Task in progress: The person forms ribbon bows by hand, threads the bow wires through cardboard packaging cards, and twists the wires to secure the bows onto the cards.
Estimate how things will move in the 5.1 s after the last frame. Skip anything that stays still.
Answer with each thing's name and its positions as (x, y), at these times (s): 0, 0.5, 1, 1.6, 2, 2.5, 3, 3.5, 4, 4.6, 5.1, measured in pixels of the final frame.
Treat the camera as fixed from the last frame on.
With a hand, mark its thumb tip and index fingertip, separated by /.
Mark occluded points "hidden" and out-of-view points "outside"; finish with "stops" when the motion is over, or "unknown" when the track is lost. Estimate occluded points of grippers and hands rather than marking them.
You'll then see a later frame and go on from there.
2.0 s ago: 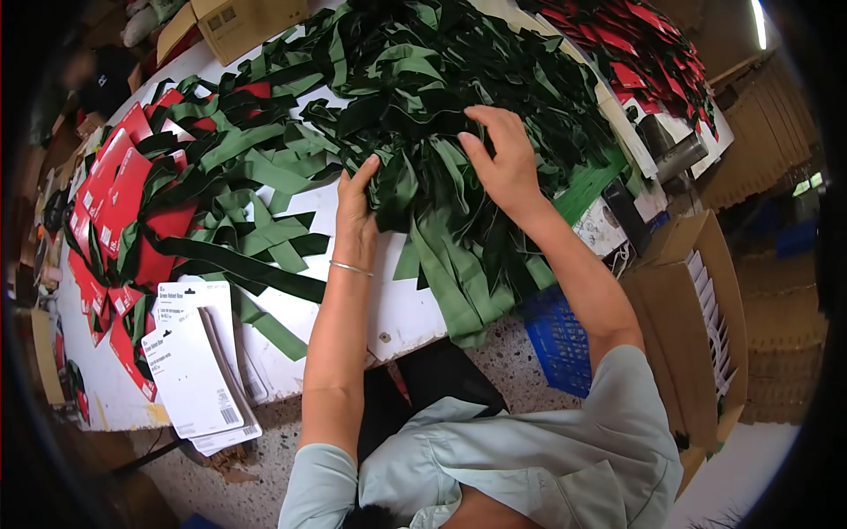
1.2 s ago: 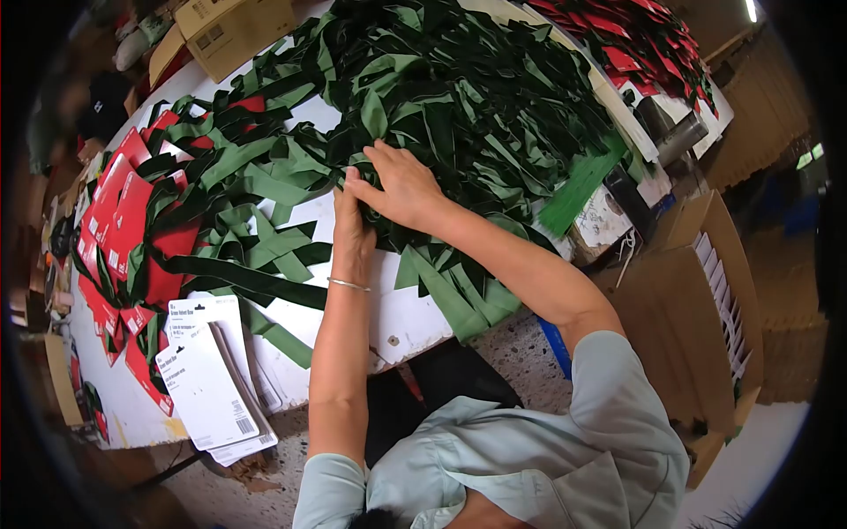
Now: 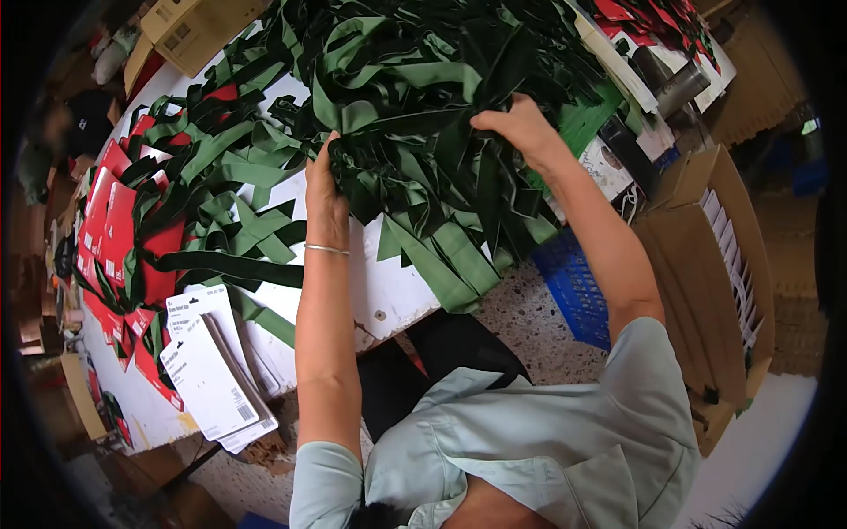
bunch of green velvet ribbon bows: (381, 179) (380, 179) (378, 185) (392, 179) (387, 163) (380, 156) (329, 205) (305, 324) (311, 391) (294, 443) (374, 381)
left hand: (334, 135)/(334, 131) (339, 135)/(331, 130) (340, 139)/(339, 130) (368, 138)/(332, 125) (371, 135)/(340, 122) (341, 133)/(333, 128) (279, 189)/(287, 189) (267, 337)/(273, 324) (275, 404)/(249, 379) (264, 437)/(240, 416) (360, 412)/(295, 369)
right hand: (476, 122)/(471, 112) (476, 105)/(472, 96) (411, 189)/(407, 166) (390, 109)/(392, 104) (349, 155)/(368, 121) (433, 108)/(430, 88) (441, 96)/(439, 76) (430, 112)/(429, 93) (395, 218)/(388, 191) (382, 473)/(330, 466) (364, 423)/(347, 394)

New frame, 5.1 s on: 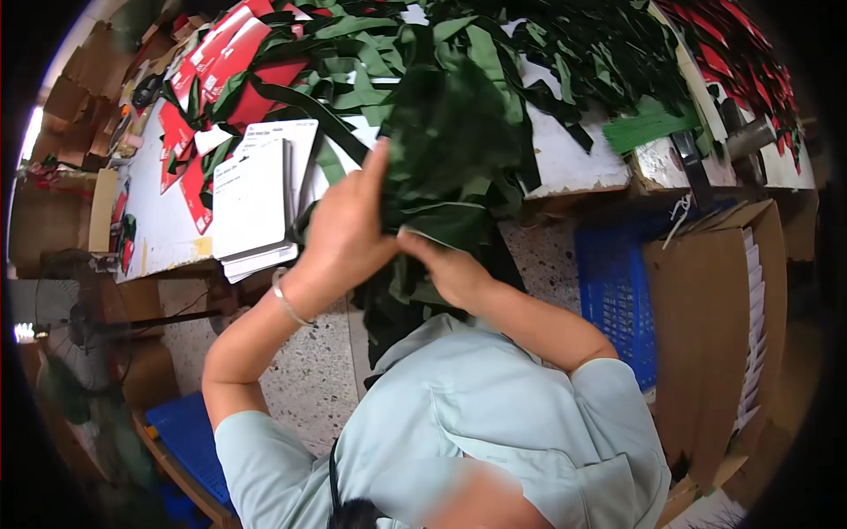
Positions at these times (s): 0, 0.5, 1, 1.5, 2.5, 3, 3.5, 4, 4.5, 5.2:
bunch of green velvet ribbon bows: (430, 198) (518, 201) (535, 197) (525, 208) (453, 229) (376, 343) (395, 217) (423, 137) (419, 129) (428, 130)
left hand: (401, 226)/(379, 139) (526, 317)/(524, 227) (497, 246)/(494, 202) (506, 240)/(494, 213) (455, 378)/(491, 308) (382, 431)/(405, 382) (400, 324)/(413, 254) (428, 140)/(433, 123) (398, 155)/(391, 126) (398, 120)/(398, 117)
right hand: (400, 235)/(392, 219) (550, 214)/(517, 211) (539, 207)/(511, 211) (532, 211)/(513, 214) (467, 222)/(443, 240) (375, 304)/(382, 328) (415, 179)/(387, 186) (431, 118)/(429, 94) (450, 130)/(447, 108) (458, 113)/(454, 103)

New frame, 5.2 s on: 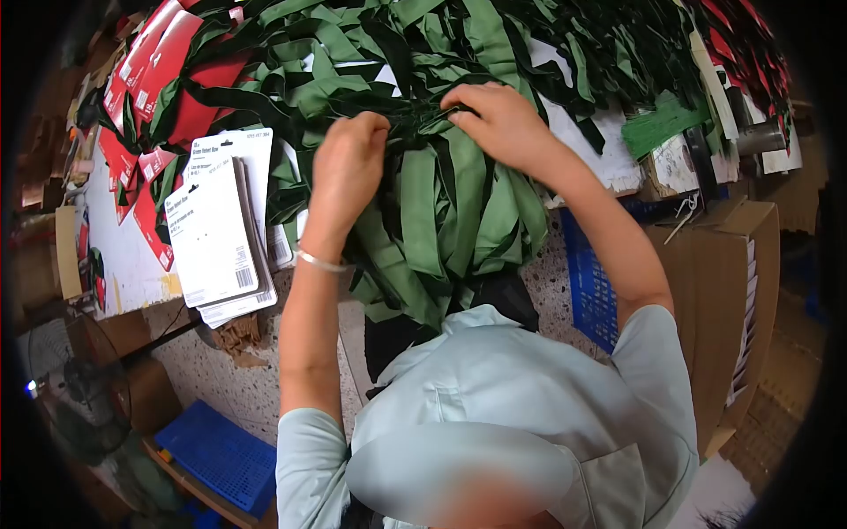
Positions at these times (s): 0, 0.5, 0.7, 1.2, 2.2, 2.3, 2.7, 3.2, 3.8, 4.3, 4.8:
bunch of green velvet ribbon bows: (421, 143) (410, 131) (400, 123) (444, 127) (413, 137) (416, 134) (434, 143) (437, 144) (438, 146) (436, 148) (429, 144)
left hand: (380, 131)/(380, 127) (380, 133)/(373, 120) (357, 108)/(357, 110) (388, 132)/(384, 106) (393, 134)/(394, 112) (391, 137)/(393, 117) (425, 156)/(415, 135) (422, 156)/(418, 134) (423, 157)/(421, 135) (422, 158)/(422, 138) (412, 157)/(414, 145)
right hand: (459, 118)/(452, 103) (439, 145)/(432, 113) (435, 112)/(422, 96) (482, 150)/(486, 127) (447, 140)/(428, 128) (449, 127)/(435, 113) (467, 128)/(455, 121) (468, 128)/(462, 122) (461, 130)/(458, 128) (462, 139)/(461, 131) (449, 143)/(453, 139)

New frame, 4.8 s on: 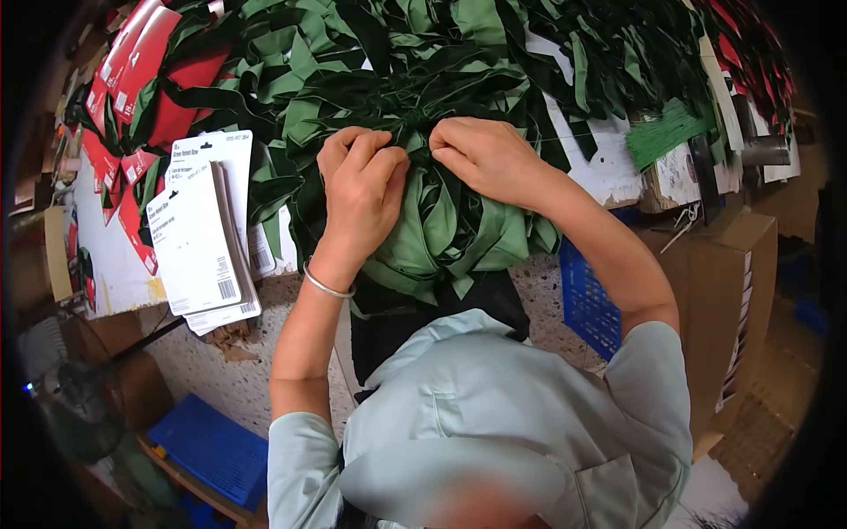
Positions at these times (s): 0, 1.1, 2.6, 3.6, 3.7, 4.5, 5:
left hand: (398, 166)/(400, 154) (386, 165)/(387, 152) (387, 161)/(395, 150) (386, 140)/(403, 139) (389, 137)/(403, 135) (411, 157)/(413, 148) (387, 156)/(384, 150)
right hand: (440, 151)/(445, 146) (436, 146)/(440, 141) (440, 152)/(443, 146) (430, 152)/(441, 139) (433, 149)/(440, 138) (424, 154)/(417, 132) (466, 140)/(456, 170)

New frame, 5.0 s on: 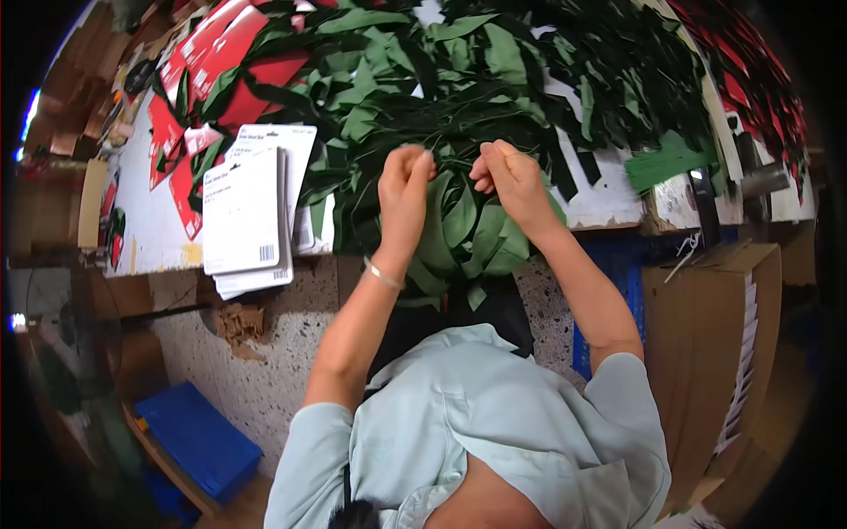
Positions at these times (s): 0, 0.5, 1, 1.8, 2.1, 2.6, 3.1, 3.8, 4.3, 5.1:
red and white packaging card: (241, 212) (241, 212) (241, 212) (241, 212) (241, 212) (244, 217) (238, 169) (309, 99) (364, 96) (467, 174)
left hand: (426, 155)/(424, 152) (463, 176)/(473, 155) (463, 180)/(474, 149) (462, 182)/(471, 155) (442, 210)/(447, 180) (284, 263)/(271, 264) (196, 235)/(191, 242) (288, 180)/(270, 158) (338, 180)/(324, 152) (450, 236)/(470, 220)
right hand: (486, 146)/(478, 171) (460, 106)/(446, 108) (436, 117)/(426, 118) (444, 113)/(438, 109) (450, 127)/(440, 120) (450, 140)/(441, 130) (460, 128)/(446, 121) (408, 139)/(405, 135) (411, 139)/(404, 134) (459, 187)/(457, 162)

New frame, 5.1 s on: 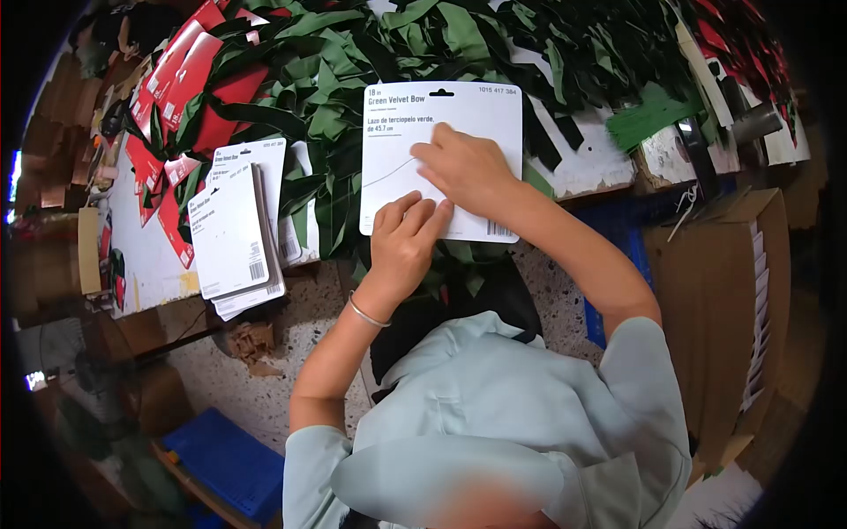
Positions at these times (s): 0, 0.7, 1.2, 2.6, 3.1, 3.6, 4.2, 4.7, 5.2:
red and white packaging card: (441, 159) (418, 155) (423, 156) (411, 158) (413, 163) (413, 166) (408, 169) (405, 166) (412, 169)
left hand: (430, 225)/(447, 205) (395, 174)/(391, 159) (399, 165)/(400, 166) (412, 189)/(406, 178) (401, 181)/(395, 172) (400, 182)/(394, 176) (401, 182)/(397, 174) (399, 181)/(396, 174) (439, 216)/(409, 179)
right hand: (431, 173)/(425, 148) (422, 169)/(421, 163) (401, 160)/(406, 159) (423, 180)/(412, 170) (396, 164)/(416, 165) (410, 165)/(398, 156) (418, 187)/(438, 180) (425, 180)/(423, 163) (396, 157)/(422, 157)

